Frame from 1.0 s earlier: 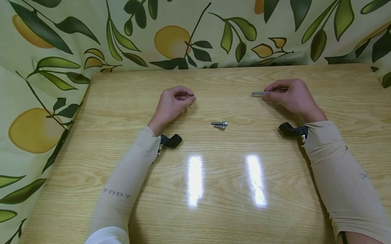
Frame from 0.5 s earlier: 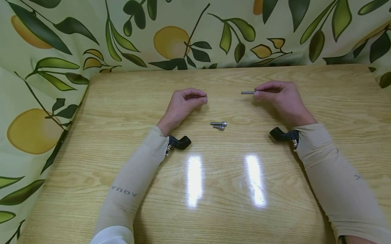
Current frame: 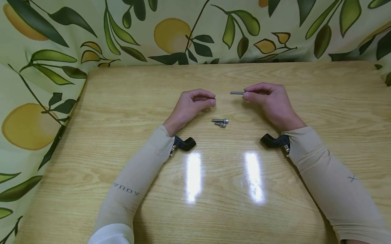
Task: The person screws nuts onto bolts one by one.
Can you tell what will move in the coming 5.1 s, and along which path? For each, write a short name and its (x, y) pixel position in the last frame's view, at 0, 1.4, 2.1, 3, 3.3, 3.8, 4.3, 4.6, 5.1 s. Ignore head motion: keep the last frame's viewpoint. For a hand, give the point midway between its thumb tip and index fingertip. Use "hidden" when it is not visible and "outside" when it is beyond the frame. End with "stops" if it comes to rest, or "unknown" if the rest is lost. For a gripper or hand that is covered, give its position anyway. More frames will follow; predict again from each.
long silver bolt: (238, 93) (227, 103) stops
right hand: (248, 92) (236, 101) stops

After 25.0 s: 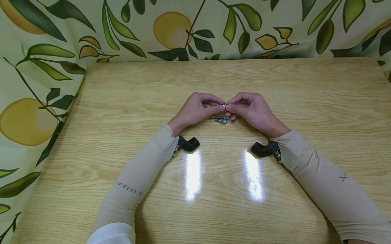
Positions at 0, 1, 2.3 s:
left hand: (227, 106) (228, 108) (220, 101)

